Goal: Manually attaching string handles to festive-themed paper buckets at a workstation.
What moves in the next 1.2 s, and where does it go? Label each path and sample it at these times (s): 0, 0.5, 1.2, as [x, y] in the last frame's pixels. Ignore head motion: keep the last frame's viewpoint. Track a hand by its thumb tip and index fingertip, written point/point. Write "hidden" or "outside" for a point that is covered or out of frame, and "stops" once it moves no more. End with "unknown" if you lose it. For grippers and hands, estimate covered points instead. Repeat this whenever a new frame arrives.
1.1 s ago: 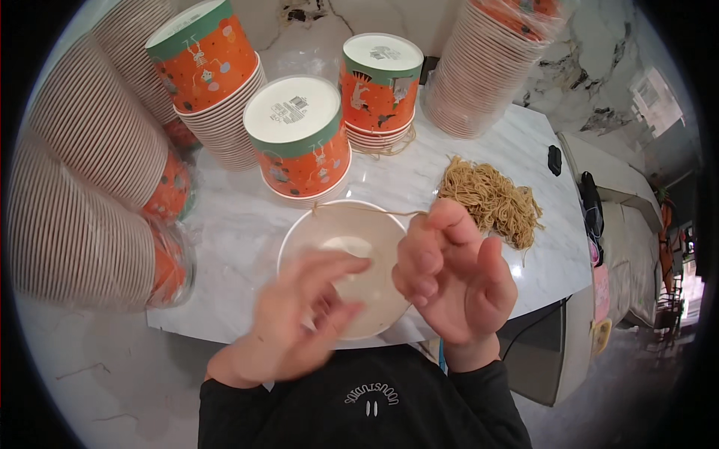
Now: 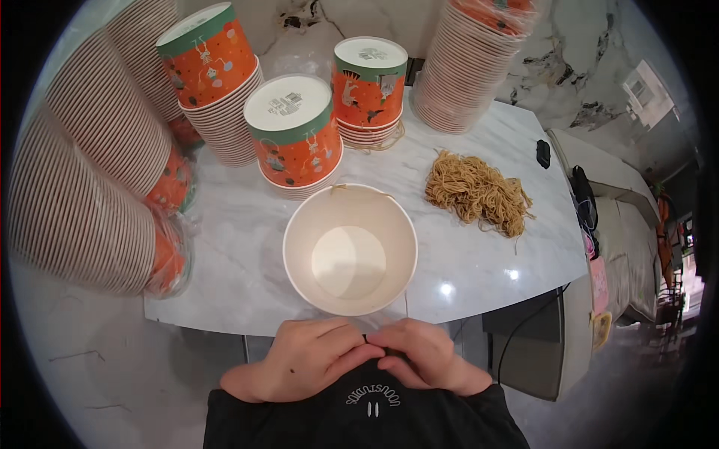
orange paper bucket with white interior: [349, 249] [342, 237] [332, 247]
tan string handle: [406, 294] [418, 275] [374, 286]
left hand: [371, 356]/[361, 348] [333, 313]/[351, 296] [332, 304]/[355, 264]
right hand: [376, 359]/[370, 337] [385, 336]/[380, 328] [385, 293]/[381, 282]

